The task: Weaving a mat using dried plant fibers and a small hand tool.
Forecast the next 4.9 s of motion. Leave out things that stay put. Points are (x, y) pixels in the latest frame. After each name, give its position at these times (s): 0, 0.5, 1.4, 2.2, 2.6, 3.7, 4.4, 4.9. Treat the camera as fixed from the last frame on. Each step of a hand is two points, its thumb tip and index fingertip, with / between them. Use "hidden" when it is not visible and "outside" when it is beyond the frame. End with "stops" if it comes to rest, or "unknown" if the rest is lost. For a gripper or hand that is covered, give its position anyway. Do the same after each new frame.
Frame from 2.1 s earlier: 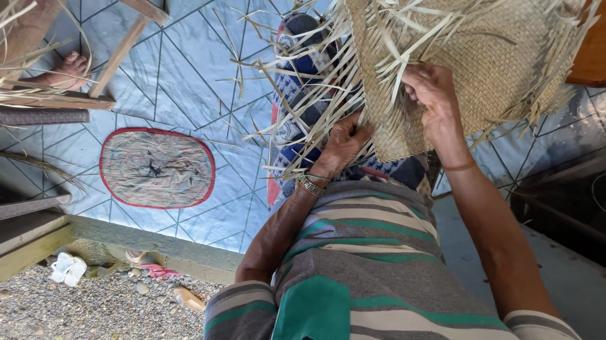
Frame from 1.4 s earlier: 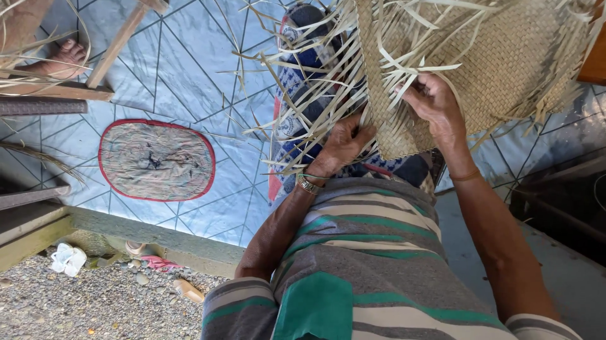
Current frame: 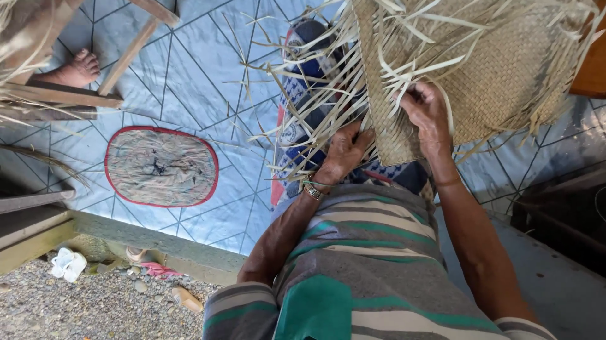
left hand: (369, 126)/(366, 138) (369, 126)/(368, 136) (366, 124)/(369, 131) (365, 121)/(367, 116) (365, 121)/(367, 115) (370, 154)/(364, 129) (369, 119)/(360, 107) (366, 119)/(365, 113)
right hand: (394, 92)/(398, 97) (397, 85)/(400, 86) (394, 86)/(397, 87) (398, 87)/(401, 80) (403, 85)/(404, 74) (420, 103)/(424, 94) (416, 87)/(421, 65) (396, 89)/(397, 84)

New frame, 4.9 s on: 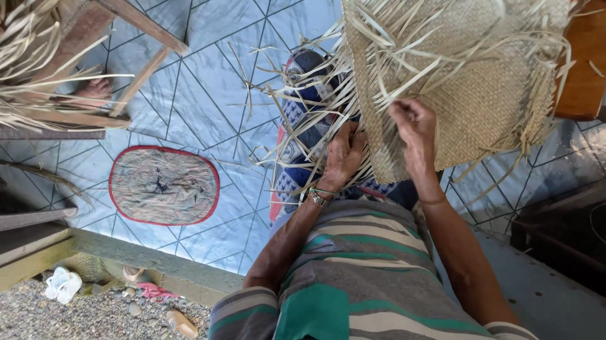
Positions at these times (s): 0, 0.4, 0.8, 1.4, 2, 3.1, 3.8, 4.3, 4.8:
woven straw mat with loose fiber ends: (445, 87) (447, 89) (447, 92) (447, 90) (445, 89) (446, 89) (450, 89) (451, 86) (458, 100)
left hand: (362, 134)/(360, 128) (360, 136)/(360, 134) (360, 136)/(360, 137) (357, 129)/(361, 136) (356, 128)/(360, 137) (357, 126)/(359, 137) (361, 129)/(361, 135) (358, 124)/(359, 110) (377, 121)/(374, 131)
right hand: (389, 107)/(390, 103) (382, 105)/(389, 106) (389, 100)/(393, 104) (380, 102)/(385, 107) (388, 100)/(389, 104) (385, 91)/(387, 91) (394, 99)/(395, 89) (408, 114)/(411, 102) (388, 112)/(383, 105)

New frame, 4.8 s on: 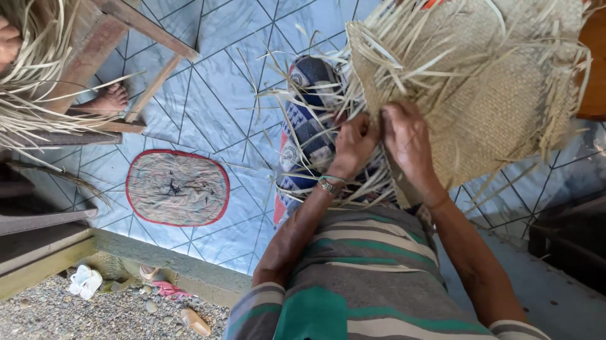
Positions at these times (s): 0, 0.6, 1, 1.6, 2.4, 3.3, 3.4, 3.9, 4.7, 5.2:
left hand: (377, 122)/(374, 132) (382, 121)/(379, 117) (376, 124)/(373, 119) (363, 139)/(368, 134) (366, 145)/(359, 150) (369, 143)/(361, 150) (373, 137)/(365, 145) (376, 116)/(373, 121) (366, 137)/(366, 139) (366, 136)/(368, 138)
right hand: (386, 113)/(381, 106) (407, 94)/(409, 86) (401, 104)/(403, 96) (386, 99)/(395, 100) (383, 107)/(390, 103) (383, 102)/(399, 107) (384, 107)/(393, 96) (388, 106)/(390, 96) (381, 95)/(403, 112) (383, 98)/(396, 104)

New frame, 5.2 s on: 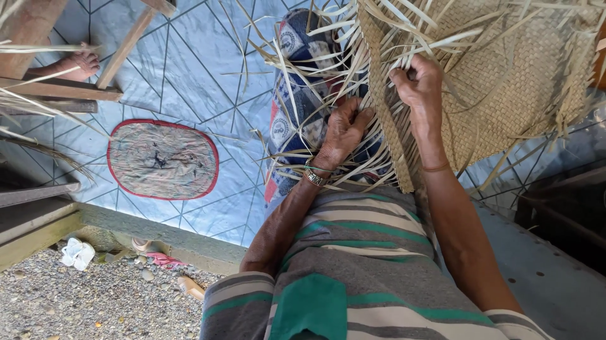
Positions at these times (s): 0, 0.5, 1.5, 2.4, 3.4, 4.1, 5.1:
left hand: (370, 112)/(371, 114) (376, 93)/(377, 95) (379, 73)/(378, 58) (371, 124)/(371, 97) (371, 125)/(370, 119) (371, 122)/(373, 121) (380, 106)/(383, 108)
right hand: (388, 70)/(403, 76) (394, 71)/(400, 64) (396, 80)/(403, 79) (387, 93)/(414, 100) (383, 80)/(391, 78) (396, 79)/(397, 73) (398, 75)/(403, 72)

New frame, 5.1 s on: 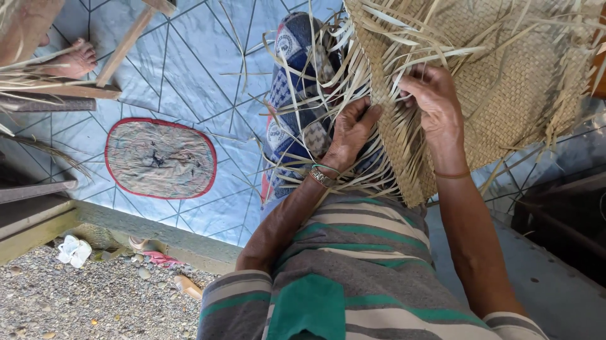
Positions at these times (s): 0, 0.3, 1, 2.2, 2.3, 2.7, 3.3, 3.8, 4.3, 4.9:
left hand: (379, 111)/(382, 113) (384, 109)/(380, 110) (383, 112)/(382, 121) (368, 118)/(371, 113) (367, 119)/(371, 113) (363, 117)/(371, 116) (367, 119)/(370, 117) (366, 119)/(367, 123) (366, 125)/(367, 113) (347, 72)/(323, 36)
right hand: (398, 81)/(402, 78) (400, 81)/(403, 69) (403, 84)/(404, 75) (406, 82)/(414, 63) (404, 83)/(415, 63) (405, 84)/(404, 80) (389, 76)/(396, 70) (394, 74)/(410, 73) (402, 70)/(412, 62) (406, 175)/(402, 143)

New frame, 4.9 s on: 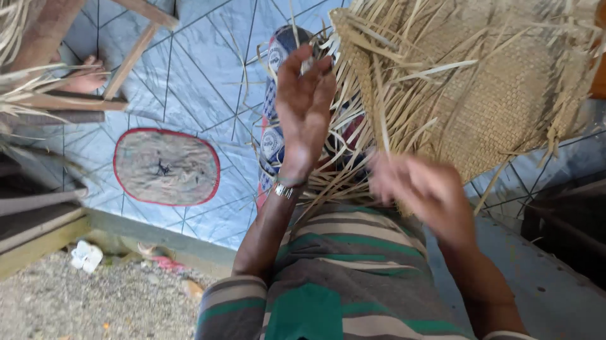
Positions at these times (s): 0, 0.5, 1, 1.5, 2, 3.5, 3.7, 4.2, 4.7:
left hand: (335, 83)/(310, 49) (369, 103)/(358, 85) (364, 109)/(360, 96) (370, 114)/(347, 95) (370, 135)/(364, 129) (367, 134)/(364, 134) (367, 134)/(367, 130) (371, 113)/(363, 118) (370, 114)/(370, 108)
right hand: (391, 190)/(387, 158) (405, 91)/(412, 72) (399, 86)/(401, 77) (382, 99)/(383, 103) (385, 96)/(388, 91) (381, 88)/(391, 88) (381, 86)/(391, 86) (388, 100)/(400, 77) (385, 88)/(386, 80)

